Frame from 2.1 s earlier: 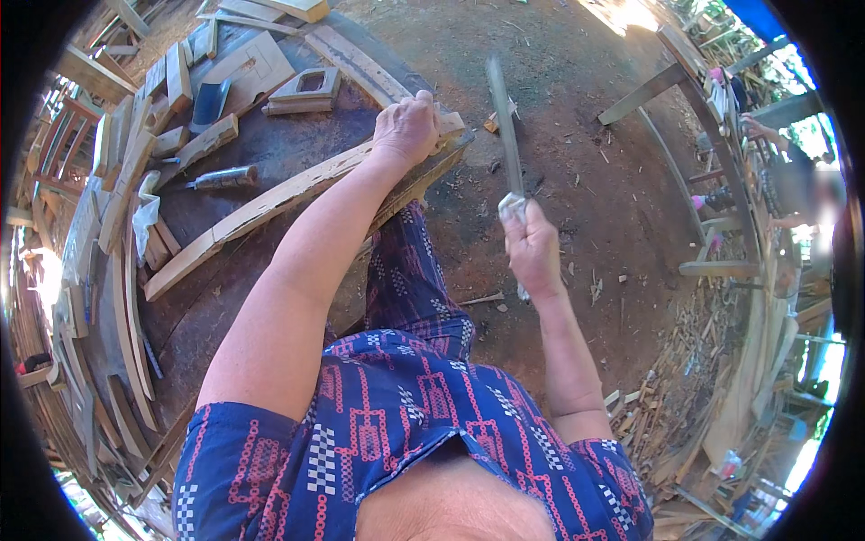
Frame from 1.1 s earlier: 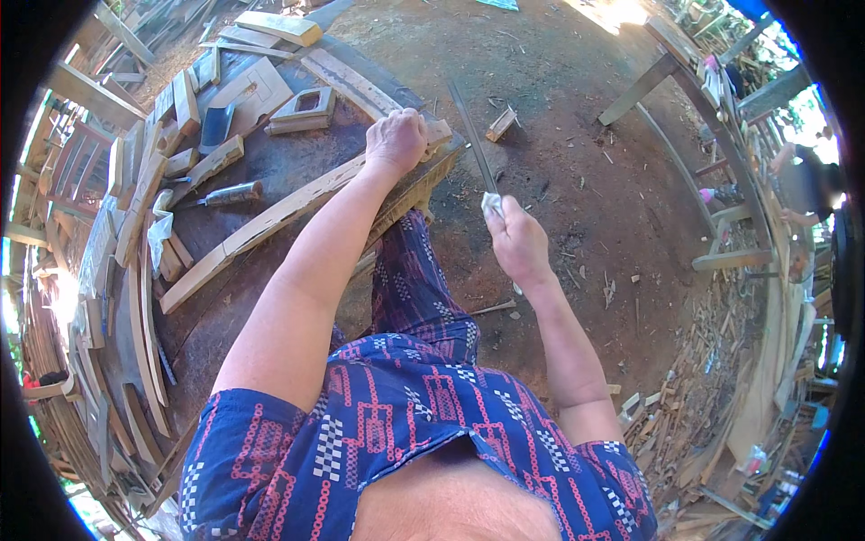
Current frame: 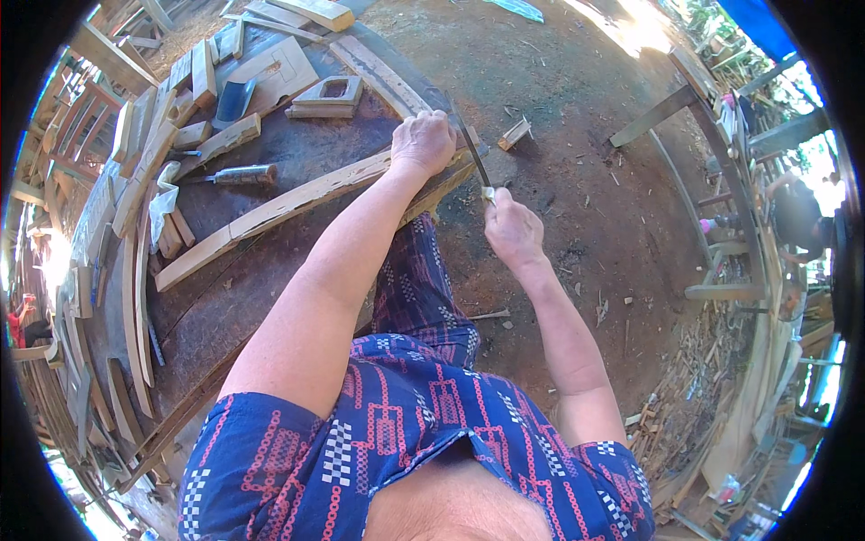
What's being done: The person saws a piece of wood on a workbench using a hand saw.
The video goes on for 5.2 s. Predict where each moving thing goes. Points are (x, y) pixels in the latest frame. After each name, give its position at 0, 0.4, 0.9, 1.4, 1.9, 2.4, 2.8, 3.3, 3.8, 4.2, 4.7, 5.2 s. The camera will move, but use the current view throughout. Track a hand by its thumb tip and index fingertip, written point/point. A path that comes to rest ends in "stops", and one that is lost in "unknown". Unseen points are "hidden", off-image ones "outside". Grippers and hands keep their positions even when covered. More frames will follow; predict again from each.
hand saw with cloth-wrapped handle: (481, 169) (472, 145) (473, 154) (450, 132) (461, 134) (473, 136) (468, 133) (464, 136) (457, 129) (469, 124) (469, 139) (469, 147)
left hand: (449, 125)/(437, 127) (449, 126)/(437, 127) (449, 127)/(437, 128) (347, 129)/(349, 94) (236, 301)/(250, 260) (157, 503)/(170, 502) unknown
right hand: (489, 203)/(499, 207) (483, 181)/(492, 183) (486, 191)/(490, 189) (466, 164)/(464, 160) (470, 155)/(471, 157) (476, 155)/(477, 153) (478, 152)/(480, 153) (478, 164)/(474, 161) (464, 160)/(470, 161) (473, 157)/(479, 159) (480, 171)/(489, 175) (481, 175)/(488, 177)

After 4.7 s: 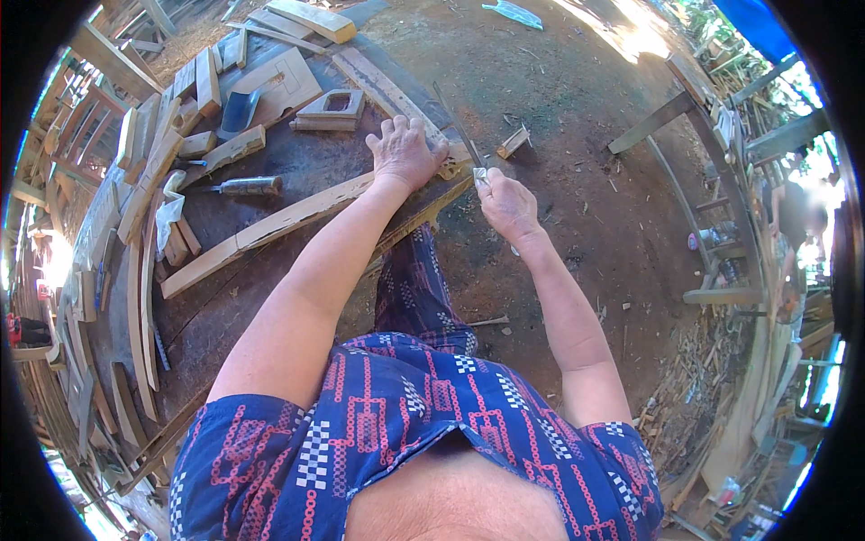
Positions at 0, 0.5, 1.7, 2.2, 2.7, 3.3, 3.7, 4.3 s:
hand saw with cloth-wrapped handle: (472, 150) (471, 158) (476, 160) (479, 164) (482, 172) (478, 159) (482, 182) (480, 173)
left hand: (441, 145)/(414, 128) (449, 151)/(435, 141) (456, 152)/(443, 152) (455, 153)/(443, 151) (454, 152)/(442, 150) (458, 152)/(444, 150) (452, 151)/(439, 149) (459, 152)/(446, 150)
right hand: (482, 181)/(491, 185) (482, 185)/(490, 187) (486, 189)/(493, 190) (488, 196)/(496, 197) (490, 203)/(498, 203) (486, 190)/(494, 191) (492, 216)/(499, 215) (491, 206)/(500, 207)

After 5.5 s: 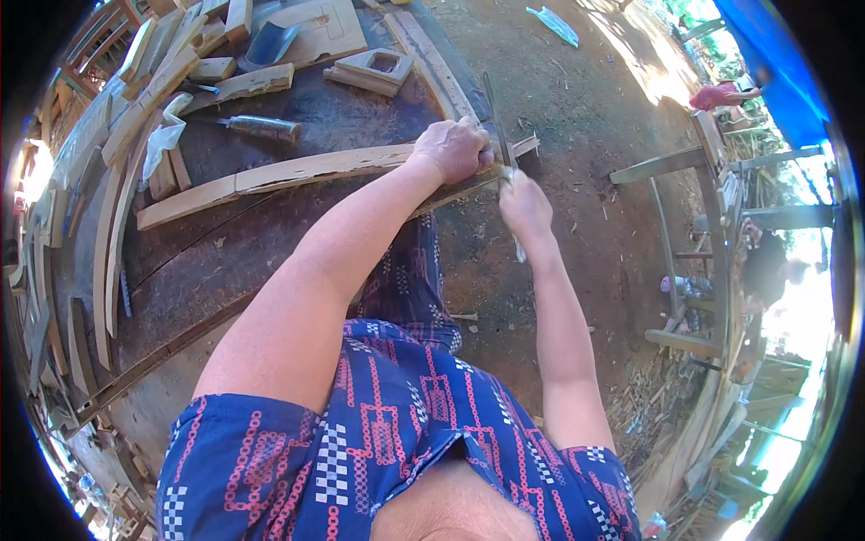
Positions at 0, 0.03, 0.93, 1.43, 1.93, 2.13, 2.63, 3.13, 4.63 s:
hand saw with cloth-wrapped handle: (504, 153) (504, 149) (509, 210) (510, 218) (508, 217) (503, 161) (498, 170) (526, 307) hidden
left hand: (483, 148)/(469, 144) (485, 149)/(471, 144) (478, 147)/(464, 143) (478, 146)/(464, 143) (478, 147)/(464, 142) (483, 149)/(469, 143) (482, 147)/(467, 141) (476, 158)/(464, 134) (268, 296)/(237, 255)
right hand: (501, 193)/(508, 192) (501, 184)/(508, 183) (507, 234)/(514, 238) (507, 246)/(514, 247) (504, 245)/(511, 246) (500, 195)/(507, 195) (501, 201)/(506, 201) (514, 330)/(515, 331) (477, 330)/(481, 326)

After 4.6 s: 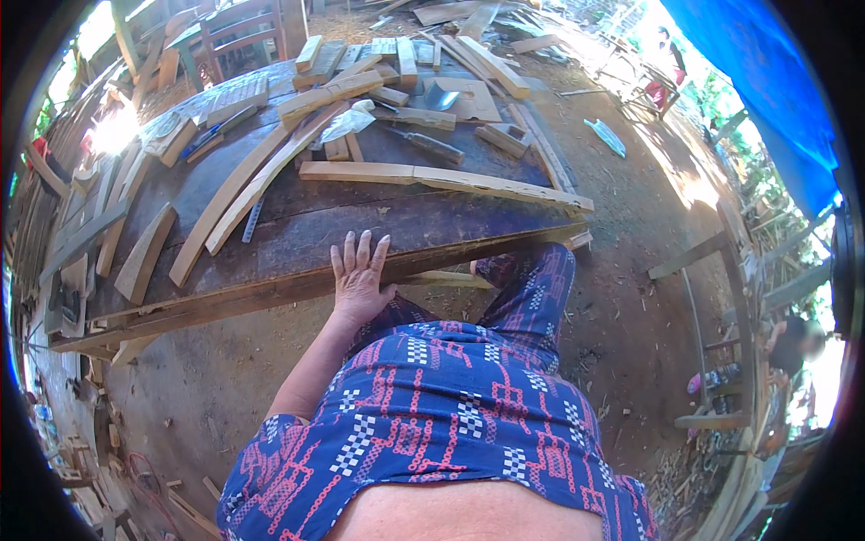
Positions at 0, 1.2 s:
right hand: (546, 382)/(548, 381) (600, 322)/(600, 325)

